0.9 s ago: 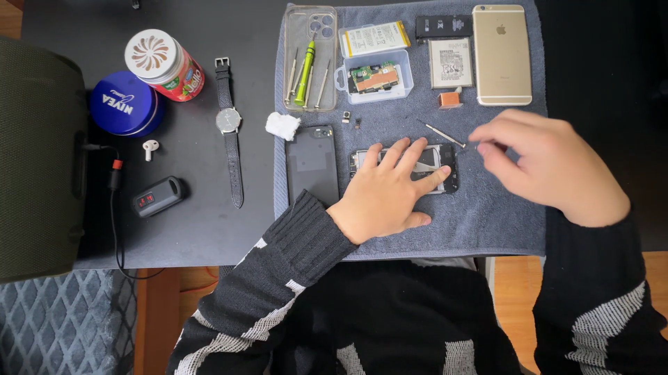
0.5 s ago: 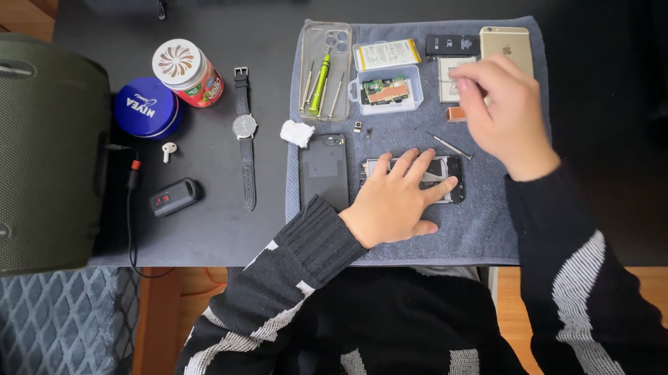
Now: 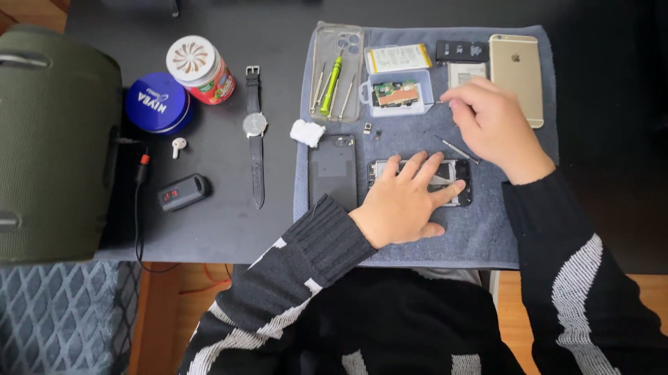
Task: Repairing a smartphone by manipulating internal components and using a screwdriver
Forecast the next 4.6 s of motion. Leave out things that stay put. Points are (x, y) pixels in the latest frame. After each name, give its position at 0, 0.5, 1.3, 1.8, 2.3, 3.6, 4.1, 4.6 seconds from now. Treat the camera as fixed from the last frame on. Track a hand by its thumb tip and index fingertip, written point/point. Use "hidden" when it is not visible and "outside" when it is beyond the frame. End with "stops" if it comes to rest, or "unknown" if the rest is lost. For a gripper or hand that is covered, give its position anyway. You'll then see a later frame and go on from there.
small thin metal tool: (434, 103) (476, 145) (483, 191) (477, 191) hidden hidden hidden hidden
right hand: (455, 100)/(442, 99) (490, 132)/(475, 141) (495, 183)/(485, 192) (490, 187)/(494, 199) (484, 193)/(480, 201) (477, 191)/(483, 201) (482, 195)/(470, 191) (484, 191)/(477, 195)

